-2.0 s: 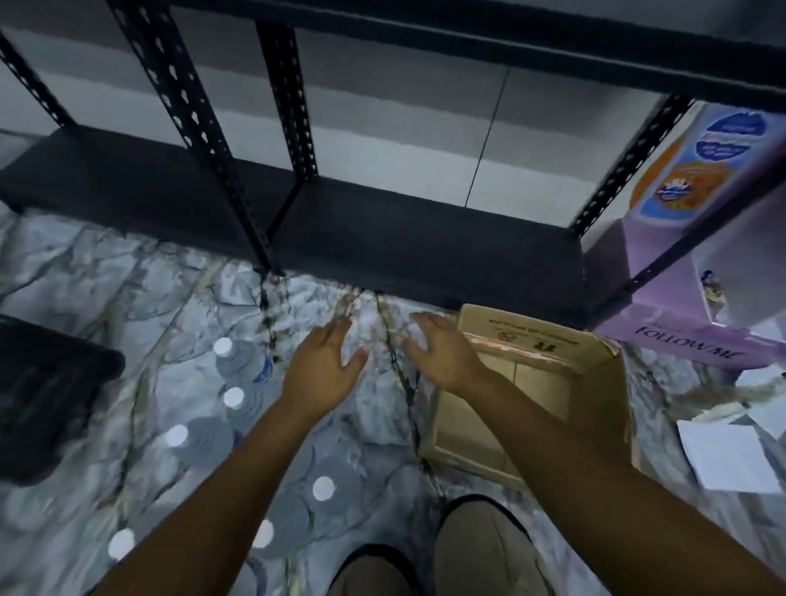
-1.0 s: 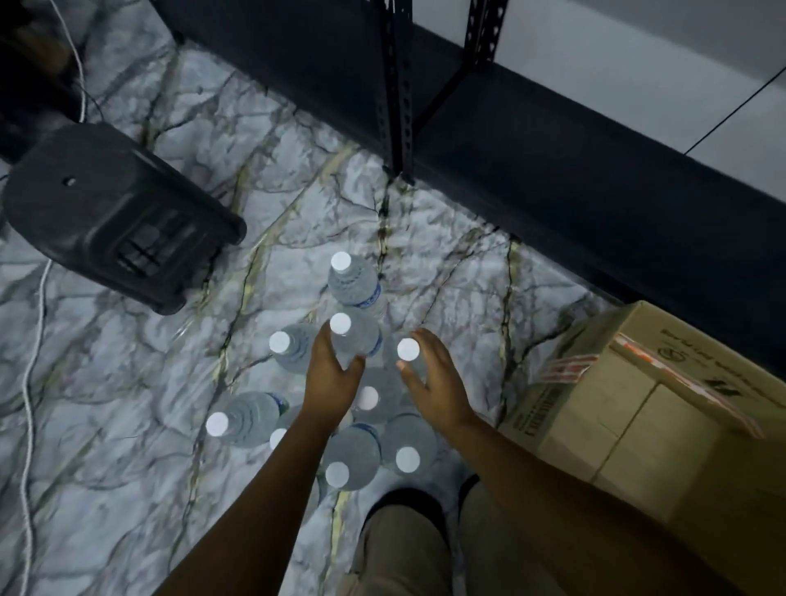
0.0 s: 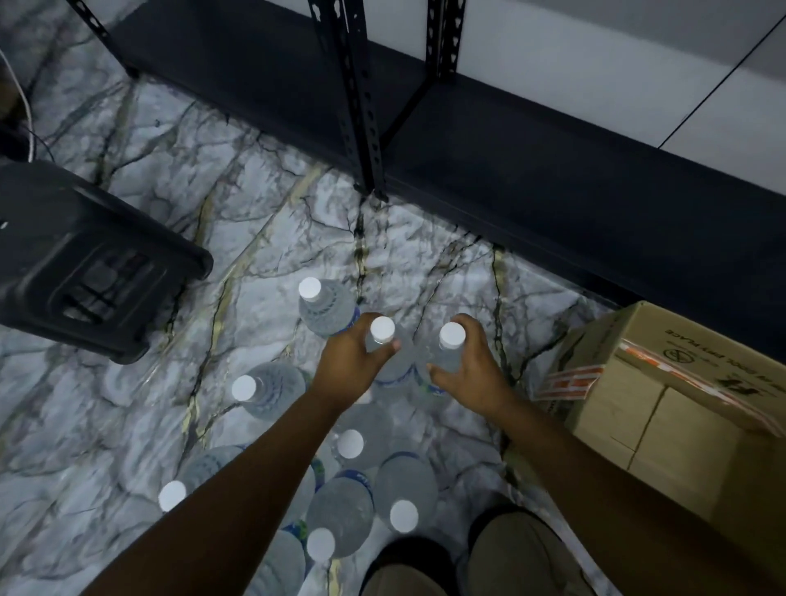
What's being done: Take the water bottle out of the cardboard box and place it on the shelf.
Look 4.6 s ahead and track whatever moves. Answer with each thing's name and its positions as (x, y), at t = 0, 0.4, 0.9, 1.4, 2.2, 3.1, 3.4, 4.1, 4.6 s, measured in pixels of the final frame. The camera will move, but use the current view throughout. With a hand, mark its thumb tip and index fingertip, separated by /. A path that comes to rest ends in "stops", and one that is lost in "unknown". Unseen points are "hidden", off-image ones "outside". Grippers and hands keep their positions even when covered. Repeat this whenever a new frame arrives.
clear water bottle with blue label: (389, 362) (403, 347) (410, 345) (410, 345) (405, 349) (459, 319) (581, 236) hidden hidden
clear water bottle with blue label: (440, 366) (445, 351) (451, 346) (453, 348) (461, 355) (588, 341) outside hidden hidden
left hand: (397, 339)/(385, 320) (419, 342)/(398, 304) (429, 345)/(402, 292) (426, 351)/(405, 293) (423, 336)/(400, 287) (492, 287)/(462, 193) (611, 168)/outside unknown
right hand: (426, 367)/(448, 322) (434, 335)/(464, 299) (432, 340)/(474, 297) (434, 341)/(474, 296) (443, 331)/(472, 292) (543, 289)/(624, 183) (720, 187)/outside unknown

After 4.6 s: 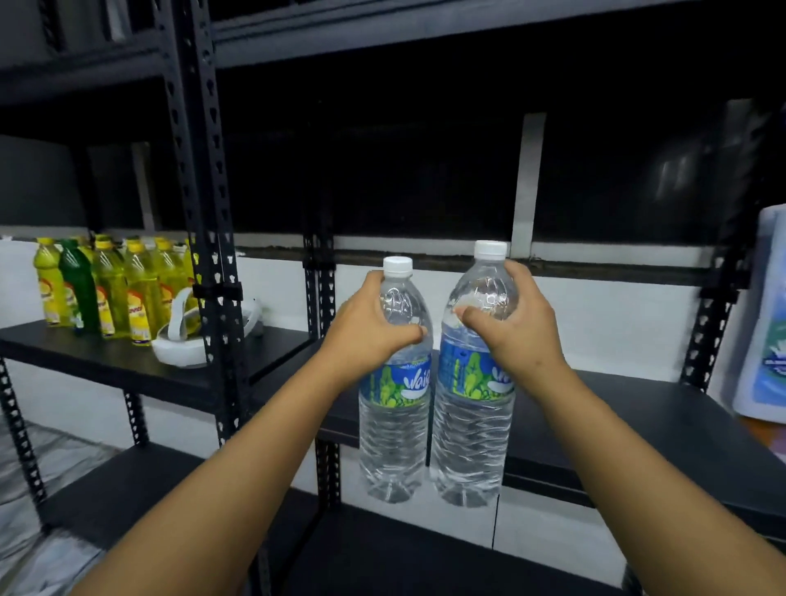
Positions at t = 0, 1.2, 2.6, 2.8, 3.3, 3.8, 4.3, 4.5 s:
clear water bottle with blue label: (395, 383) (415, 335) (411, 331) (412, 330) (407, 324) (402, 310) (399, 301) (398, 297)
clear water bottle with blue label: (475, 376) (466, 336) (466, 336) (465, 336) (456, 326) (446, 312) (439, 303) (436, 299)
left hand: (424, 331)/(402, 291) (443, 287)/(406, 254) (415, 398)/(391, 354) (416, 396)/(391, 353) (411, 383)/(386, 345) (407, 363)/(388, 332) (403, 348)/(386, 320) (402, 343)/(386, 317)
right hand: (460, 309)/(486, 264) (449, 291)/(473, 262) (448, 398)/(490, 359) (448, 396)/(488, 357) (443, 384)/(471, 346) (435, 360)/(457, 332) (428, 346)/(449, 323) (425, 342)/(448, 321)

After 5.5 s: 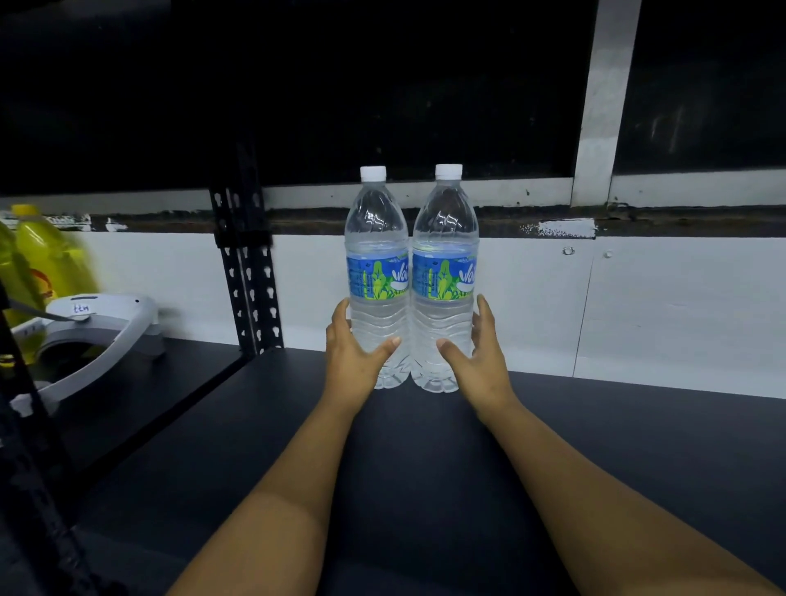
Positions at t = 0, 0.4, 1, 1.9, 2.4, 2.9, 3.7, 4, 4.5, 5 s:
left hand: (398, 338)/(348, 298) (384, 340)/(353, 299) (407, 342)/(359, 296) (395, 348)/(356, 298) (396, 346)/(352, 295) (391, 348)/(355, 298) (388, 347)/(359, 305) (393, 361)/(358, 310) (396, 397)/(364, 348) (381, 447)/(350, 397)
right hand: (439, 343)/(475, 296) (432, 339)/(474, 296) (431, 349)/(476, 296) (424, 351)/(474, 296) (428, 352)/(475, 298) (429, 350)/(472, 298) (429, 349)/(472, 300) (430, 350)/(474, 300) (434, 389)/(460, 349) (434, 437)/(456, 400)

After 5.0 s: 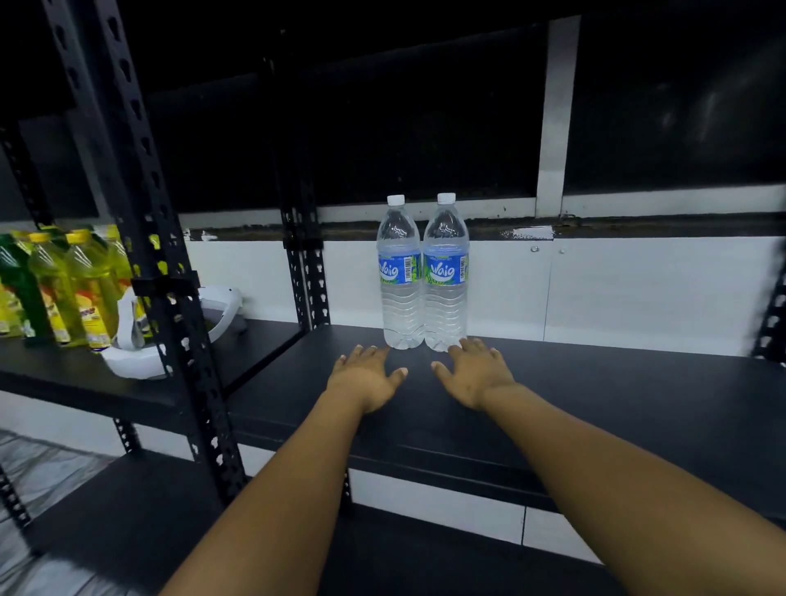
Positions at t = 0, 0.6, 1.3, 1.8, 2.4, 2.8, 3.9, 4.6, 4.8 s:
left hand: (403, 367)/(384, 343) (414, 429)/(392, 392) outside/(453, 524) outside outside unknown
right hand: (434, 361)/(450, 345) (460, 420)/(483, 395) outside/(564, 526) outside outside outside outside outside outside

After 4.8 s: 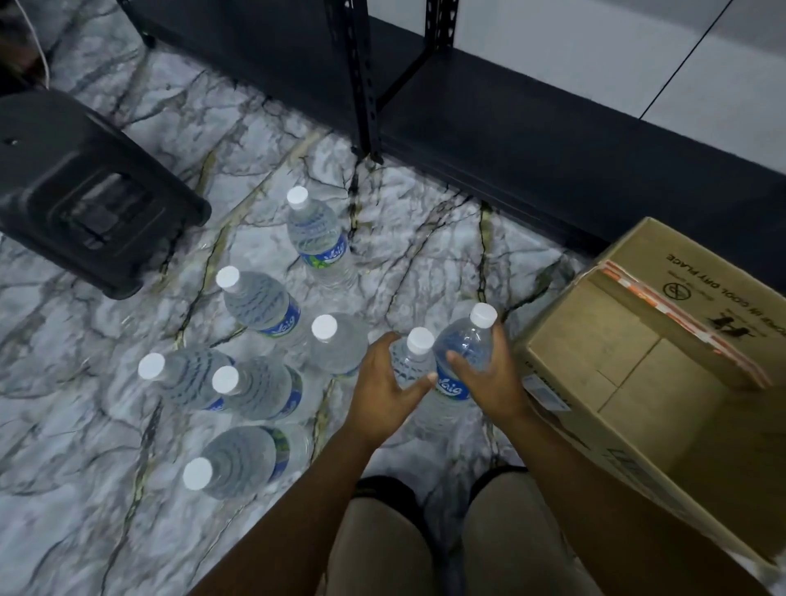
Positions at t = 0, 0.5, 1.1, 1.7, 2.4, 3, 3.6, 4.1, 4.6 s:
clear water bottle with blue label: (411, 367) (425, 355) (425, 361) (428, 367) (419, 377) (419, 364) (476, 286) (685, 156) outside
clear water bottle with blue label: (459, 360) (466, 361) (467, 382) (469, 387) (465, 389) (481, 371) (560, 326) (761, 239) outside
left hand: (437, 371)/(413, 337) (440, 360)/(429, 321) (448, 365)/(427, 325) (451, 376)/(431, 329) (443, 367)/(422, 323) (440, 340)/(411, 295) (506, 261)/(466, 194) (695, 142)/(667, 33) outside
right hand: (447, 349)/(468, 316) (453, 349)/(497, 312) (464, 356)/(482, 322) (461, 361)/(484, 323) (446, 362)/(475, 320) (468, 329)/(494, 295) (560, 261)/(590, 210) outside outside

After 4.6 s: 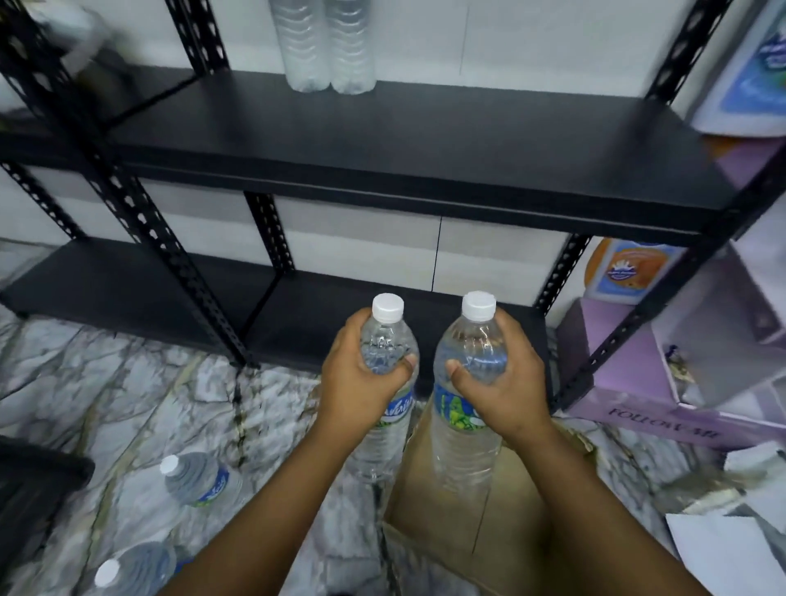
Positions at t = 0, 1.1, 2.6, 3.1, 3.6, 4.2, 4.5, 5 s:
clear water bottle with blue label: (384, 391) (328, 83) (364, 8) (359, 4) (364, 10) (368, 11) (378, 8) outside
clear water bottle with blue label: (469, 396) (453, 69) (442, 1) outside (449, 7) (451, 6) (457, 5) outside
left hand: (414, 358)/(380, 309) outside outside outside (382, 85)/(336, 19) (379, 116)/(340, 54) (389, 105)/(351, 52) (413, 85)/(380, 41)
right hand: (449, 364)/(478, 309) outside outside outside (421, 98)/(464, 33) (416, 116)/(464, 55) (428, 106)/(474, 54) (447, 85)/(481, 47)

